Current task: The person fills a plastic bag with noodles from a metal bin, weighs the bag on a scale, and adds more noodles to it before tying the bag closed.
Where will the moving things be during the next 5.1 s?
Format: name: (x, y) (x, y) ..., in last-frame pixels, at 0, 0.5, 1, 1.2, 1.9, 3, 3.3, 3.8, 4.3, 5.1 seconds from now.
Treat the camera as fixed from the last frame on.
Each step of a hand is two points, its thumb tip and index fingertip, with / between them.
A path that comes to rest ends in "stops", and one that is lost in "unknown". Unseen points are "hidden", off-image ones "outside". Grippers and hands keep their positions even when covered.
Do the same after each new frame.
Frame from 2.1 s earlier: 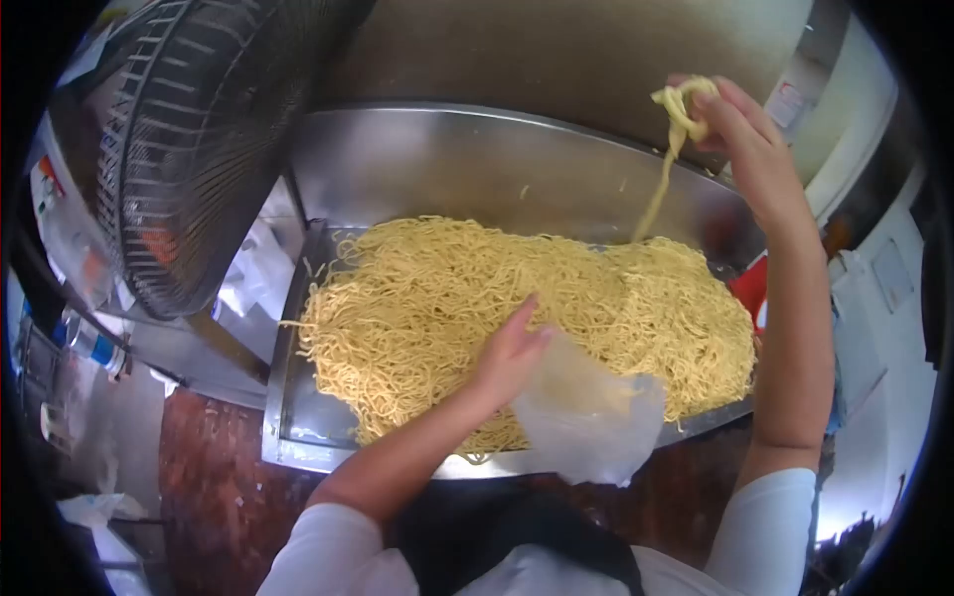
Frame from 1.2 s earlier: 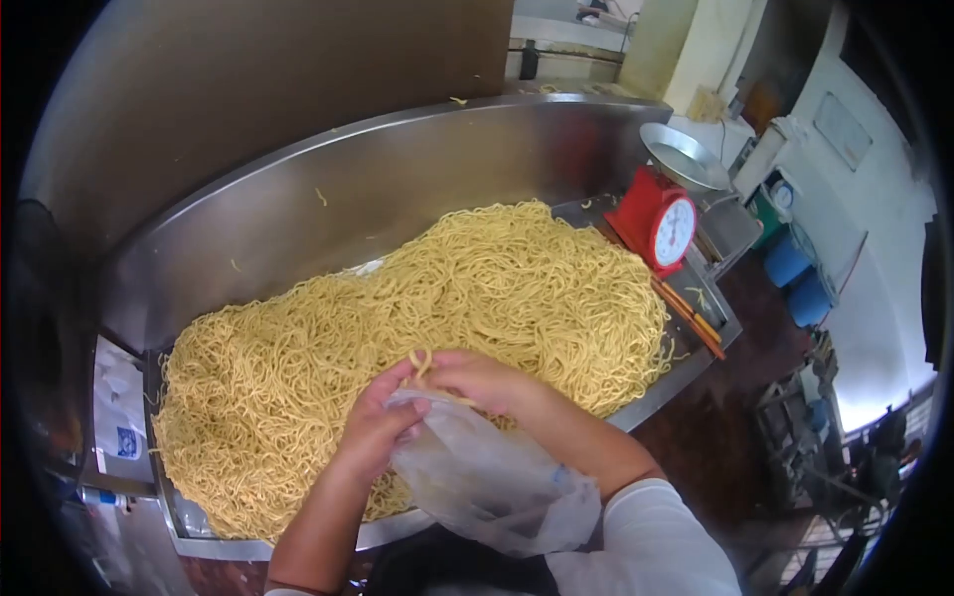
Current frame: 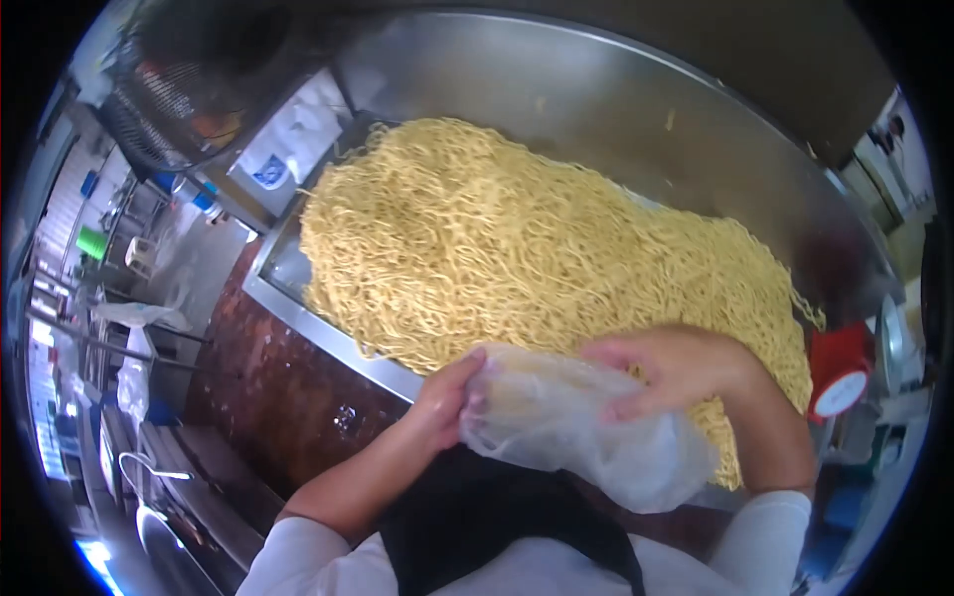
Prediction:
clear plastic bag: (584, 425) (514, 312) (411, 364) (381, 334) (406, 300) (425, 273) (422, 266) (368, 318) (323, 283) (330, 294)
large pile of yellow noodles: (544, 268) (544, 268) (544, 268) (525, 232) (452, 203) (411, 194) (394, 197) (438, 225) stops
left hand: (476, 341)/(498, 359) (437, 295)/(461, 308) (378, 311)/(397, 317) (354, 293)/(369, 297) (366, 256)/(390, 265) (362, 240)/(389, 245) (355, 193)/(382, 193) (349, 218)/(368, 213) (314, 161)/(321, 185) (371, 299)/(378, 263)
right hand: (612, 409)/(603, 374) (525, 176)/(534, 165) (332, 264)/(323, 212) (346, 225)/(362, 188) (325, 38)/(340, 47) outside outside (375, 334)/(379, 320) (378, 263)/(382, 245) (415, 273)/(415, 259)

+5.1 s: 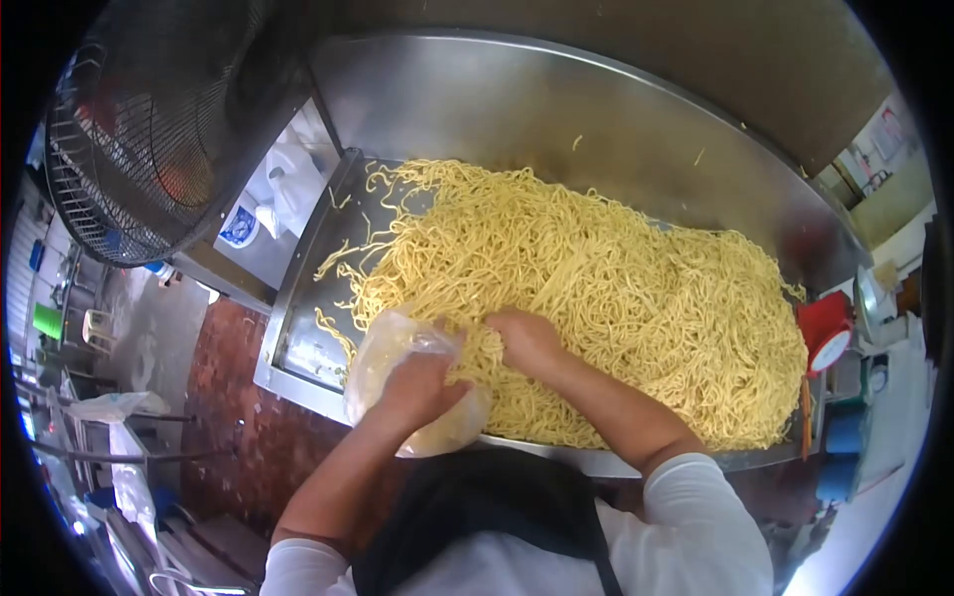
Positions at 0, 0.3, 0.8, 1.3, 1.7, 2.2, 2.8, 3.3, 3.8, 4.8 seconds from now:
clear plastic bag: (414, 387) (417, 399) (407, 383) (381, 415) (378, 420) (411, 381) (381, 397) (353, 403) (336, 415) (378, 401)
left hand: (469, 383)/(463, 341) (468, 373)/(458, 318) (360, 394)/(341, 370) (334, 289)/(351, 286) (295, 372)/(379, 345) (430, 313)/(424, 284) (335, 378)/(343, 350) (303, 411)/(295, 373) (307, 379)/(303, 288) (350, 373)/(346, 329)
right hand: (496, 342)/(492, 326) (444, 348)/(440, 323) (465, 327)/(451, 310) (364, 384)/(361, 373) (356, 408)/(350, 397) (466, 312)/(456, 264) (574, 135)/(577, 125) (402, 370)/(371, 322) (333, 416)/(316, 385) (403, 326)/(401, 305)

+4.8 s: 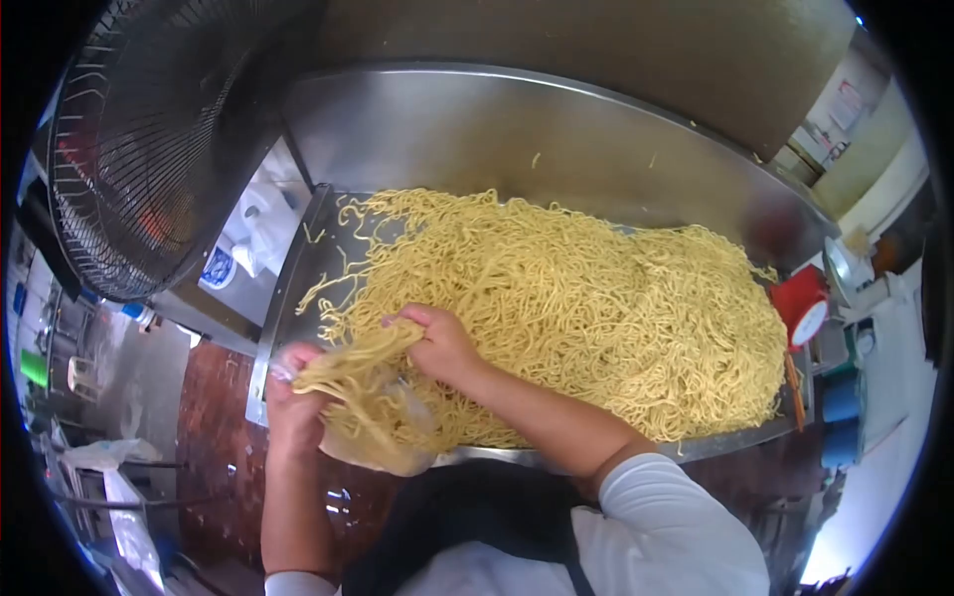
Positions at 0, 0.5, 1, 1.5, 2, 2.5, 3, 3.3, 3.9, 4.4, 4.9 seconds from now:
clear plastic bag: (373, 417) (352, 419) (342, 417) (267, 427) (318, 423) (327, 416) (336, 414) (339, 416) (325, 416) (322, 417) (353, 420)
long thick noodle strands: hidden hidden hidden hidden hidden (417, 205) (553, 66) (399, 251) (397, 292) (441, 81) (695, 81)
left hand: (344, 393)/(336, 352) (318, 378)/(317, 357) (283, 435)/(275, 409) (178, 431)/(212, 343) (220, 416)/(244, 384) (251, 420)/(269, 398) (295, 430)/(292, 413) (307, 444)/(305, 425) (268, 454)/(272, 452) (256, 436)/(256, 431) (370, 416)/(360, 374)
right hand: (388, 348)/(384, 327) (387, 403)/(385, 383) (458, 352)/(456, 349) (281, 429)/(271, 417) (410, 260)/(416, 258) (414, 158)/(416, 168) outside (395, 256)/(398, 254) (404, 297)/(402, 292) (409, 22)/(406, 42) outside

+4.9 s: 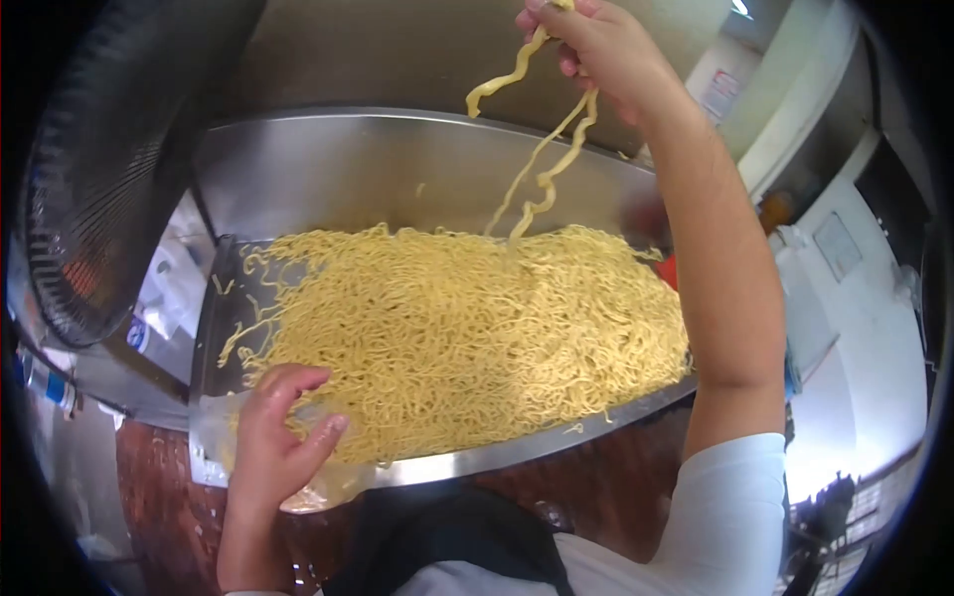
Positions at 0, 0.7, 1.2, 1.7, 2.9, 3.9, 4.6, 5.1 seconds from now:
clear plastic bag: (306, 454) (306, 454) (306, 454) (295, 464) (285, 448) (311, 436) (297, 440) (305, 435)
long thick noodle strands: (549, 104) (676, 204) hidden hidden hidden hidden hidden hidden
left hand: (330, 413)/(314, 376) (463, 400)/(444, 380) (249, 435)/(196, 428) (203, 494)/(231, 469) (245, 475)/(224, 455) (223, 499)/(239, 425) (261, 521)/(262, 448) (273, 501)/(278, 435)
right hand: outside/(527, 26) (689, 158)/(692, 157) (462, 355)/(433, 294) (360, 472)/(316, 413) (333, 398)/(337, 393) (388, 408)/(387, 406) (324, 405)/(328, 404) (325, 415)/(319, 409)

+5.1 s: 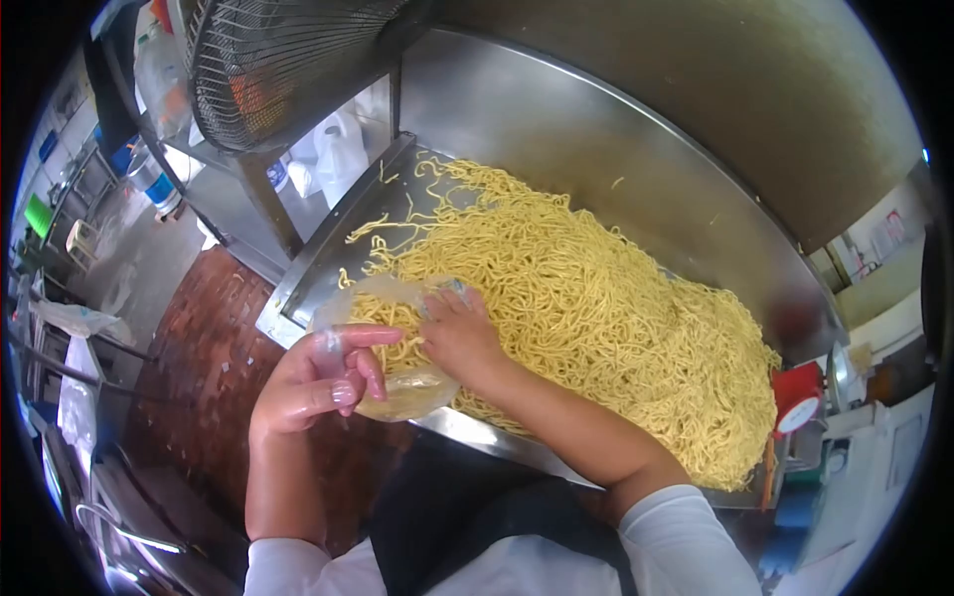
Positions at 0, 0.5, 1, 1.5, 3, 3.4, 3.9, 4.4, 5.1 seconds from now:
clear plastic bag: (400, 346) (417, 346) (382, 343) (424, 357) (867, 378) (856, 379) stops
left hand: (350, 392)/(392, 330) (432, 358)/(433, 323) (443, 334)/(422, 319) (389, 276)/(407, 271) unknown
right hand: (432, 338)/(429, 330) (671, 253)/(655, 242) (797, 335)/(786, 331) (740, 386)/(733, 381) (800, 520)/(797, 517) (796, 517)/(794, 515) (800, 483)/(797, 479) (769, 450)/(765, 442) (600, 377)/(591, 359)

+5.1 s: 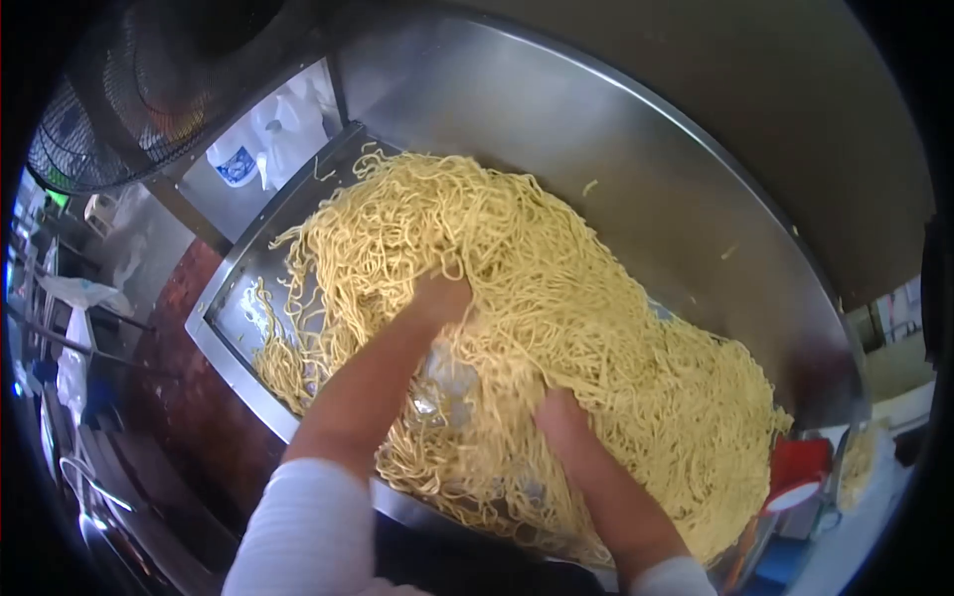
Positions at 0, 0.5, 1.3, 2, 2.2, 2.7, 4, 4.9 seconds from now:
large pile of yellow noodles: (529, 350) (523, 361) (524, 361) (526, 364) (523, 363) (548, 377) (542, 388) (548, 380)
left hand: (465, 304)/(466, 280) (406, 289)/(399, 273) (338, 279)/(355, 233) (417, 278)/(413, 256) (416, 269)/(409, 254) (421, 339)/(407, 314) (599, 444)/(605, 394) (597, 422)/(595, 381)
right hand: (542, 433)/(540, 407) (477, 418)/(478, 396) (561, 418)/(571, 390) (511, 350)/(525, 347) (539, 448)/(557, 420) (541, 449)/(542, 408) (722, 404)/(727, 389) (683, 453)/(699, 430)

